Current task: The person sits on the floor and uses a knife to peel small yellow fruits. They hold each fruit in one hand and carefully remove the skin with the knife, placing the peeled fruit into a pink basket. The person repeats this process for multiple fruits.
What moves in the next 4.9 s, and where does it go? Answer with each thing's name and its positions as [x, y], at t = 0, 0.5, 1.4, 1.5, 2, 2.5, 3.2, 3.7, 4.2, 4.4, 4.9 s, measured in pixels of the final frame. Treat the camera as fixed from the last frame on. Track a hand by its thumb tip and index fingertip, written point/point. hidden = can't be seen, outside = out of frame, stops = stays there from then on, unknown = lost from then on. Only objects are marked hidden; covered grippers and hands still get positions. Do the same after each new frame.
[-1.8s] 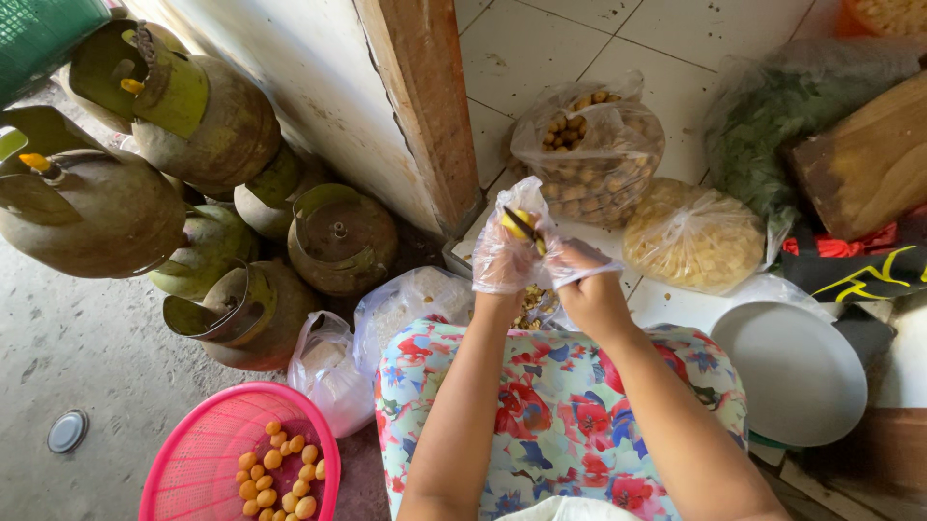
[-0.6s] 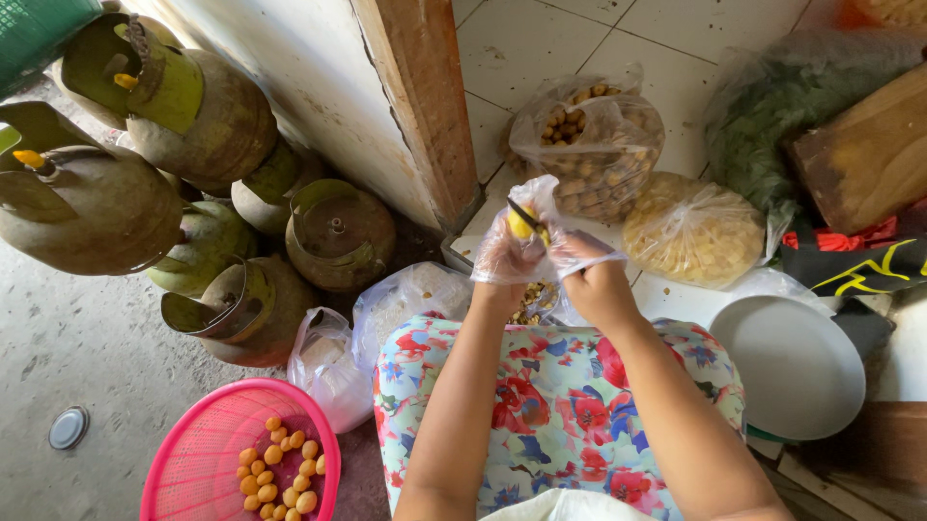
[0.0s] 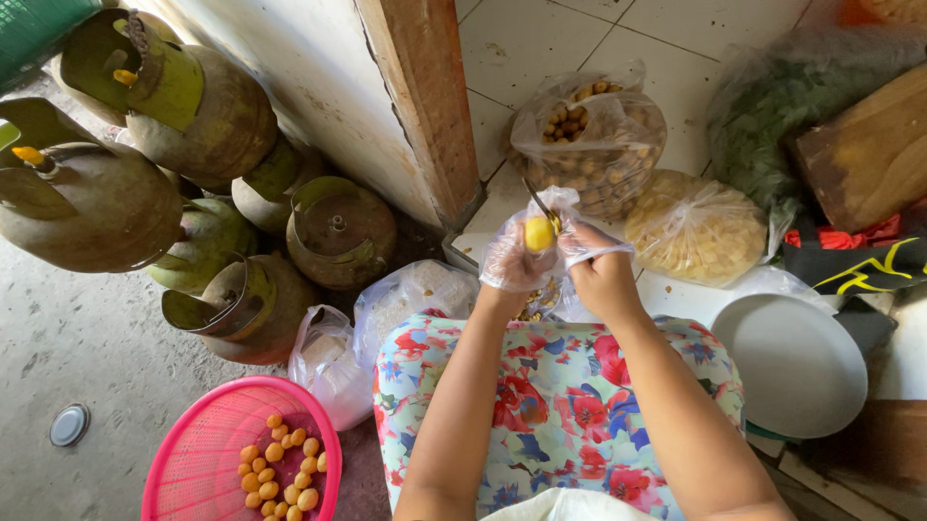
small dark-bladed knife: [540, 204] [520, 220] [548, 185] [554, 187] [547, 208] [541, 224] [525, 209] [565, 191] [569, 202] [608, 185] [608, 204]
small peeled yellow fruit: [539, 233] [524, 219] [530, 219] [525, 215] [511, 224] [492, 227] [250, 434] [301, 467] stops
left hand: [516, 226]/[541, 222] [507, 226]/[524, 205] [525, 235]/[515, 201] [522, 232]/[502, 196] [528, 236]/[512, 205] [488, 218]/[494, 201] [282, 407]/[268, 404] [296, 461]/[262, 480] [371, 261]/[398, 249] [480, 176]/[470, 147] [581, 193]/[577, 173]
right hand: [564, 241]/[563, 228] [559, 259]/[551, 242] [582, 236]/[571, 204] [590, 237]/[574, 202] [578, 249]/[565, 238] [575, 255]/[555, 234] [557, 219]/[542, 210] [589, 213]/[575, 200] [596, 228]/[584, 202] [628, 220]/[626, 195] [628, 233]/[624, 211]

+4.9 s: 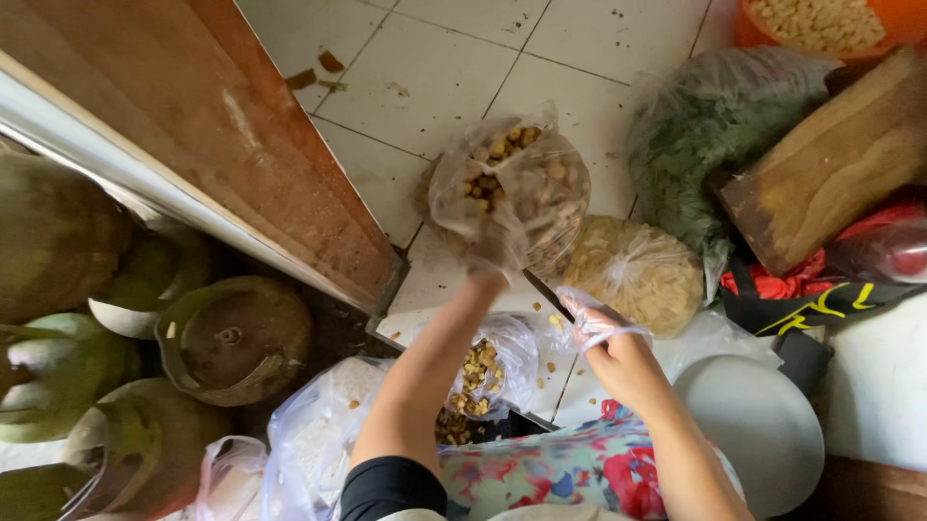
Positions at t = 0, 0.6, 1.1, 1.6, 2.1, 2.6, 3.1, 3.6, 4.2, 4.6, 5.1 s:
small dark-bladed knife: [549, 295] [564, 301] [562, 304] [558, 307] [561, 307] [564, 304] [511, 349] [423, 431] [436, 384] [448, 381] [447, 371]
small brown-skinned yellow fruit: hidden hidden hidden hidden hidden [474, 189] [477, 304] [427, 385] [446, 349] [451, 341] [461, 351]
left hand: [519, 239]/[512, 216] [493, 190]/[483, 202] [466, 212]/[460, 209] [473, 185]/[471, 202] [481, 204]/[472, 203] [470, 209]/[462, 192] [483, 324]/[466, 281] [415, 372]/[411, 348] [447, 352]/[443, 333] [453, 326]/[445, 314] [471, 334]/[467, 323]
right hand: [578, 335]/[569, 303] [594, 336]/[584, 306] [592, 340]/[582, 311] [590, 341]/[579, 310] [590, 342]/[579, 307] [595, 337]/[585, 307] [540, 386]/[527, 353] [480, 463]/[472, 450] [488, 422]/[476, 414] [488, 414]/[486, 409] [488, 403]/[479, 390]

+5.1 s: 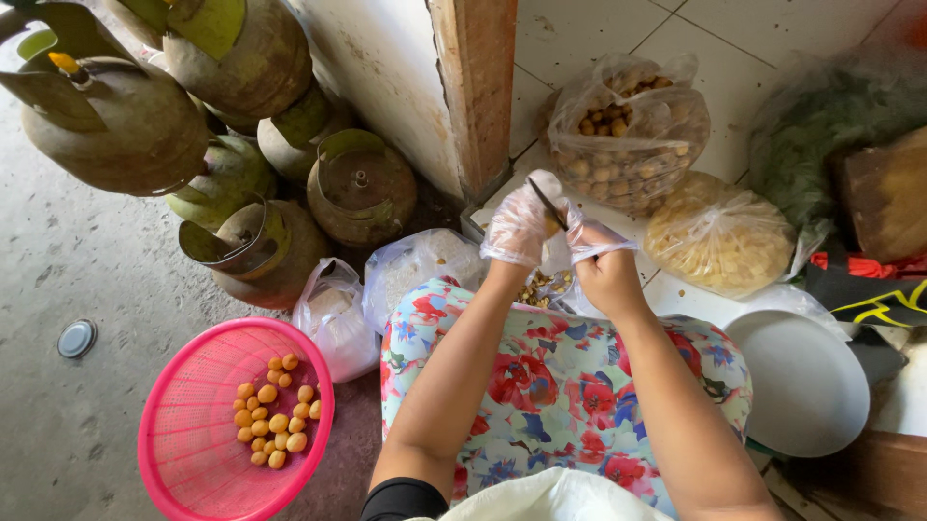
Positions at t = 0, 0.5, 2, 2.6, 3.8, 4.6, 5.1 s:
small brown-skinned yellow fruit: [550, 219] [547, 196] [562, 212] [559, 207] [550, 200] [546, 200] [551, 212]
left hand: [565, 204]/[563, 197] [539, 188]/[547, 193] [564, 196]/[566, 195] [567, 200]/[562, 201] [533, 188]/[553, 190] [531, 174]/[548, 189] [564, 185]/[559, 196]

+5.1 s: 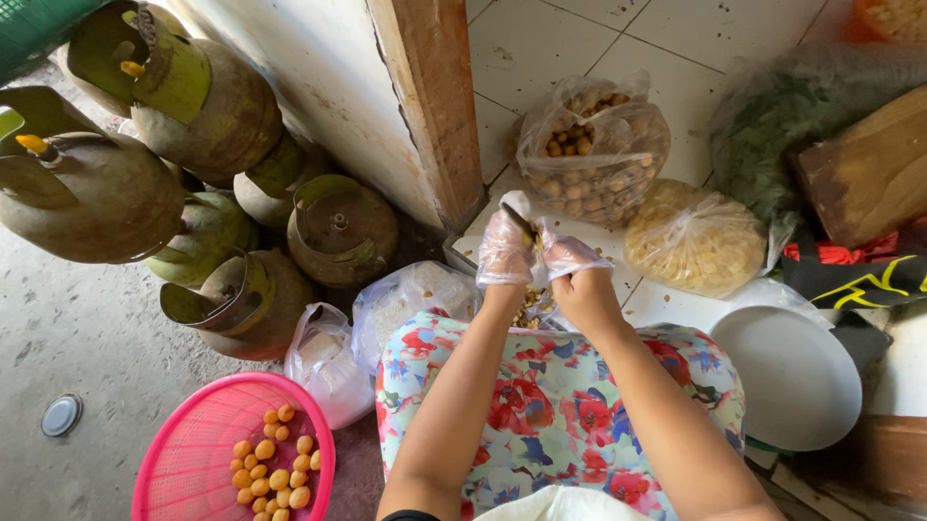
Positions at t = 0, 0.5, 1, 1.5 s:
left hand: [535, 207]/[532, 217] [509, 202]/[522, 215] [535, 216]/[541, 220] [531, 206]/[537, 214]

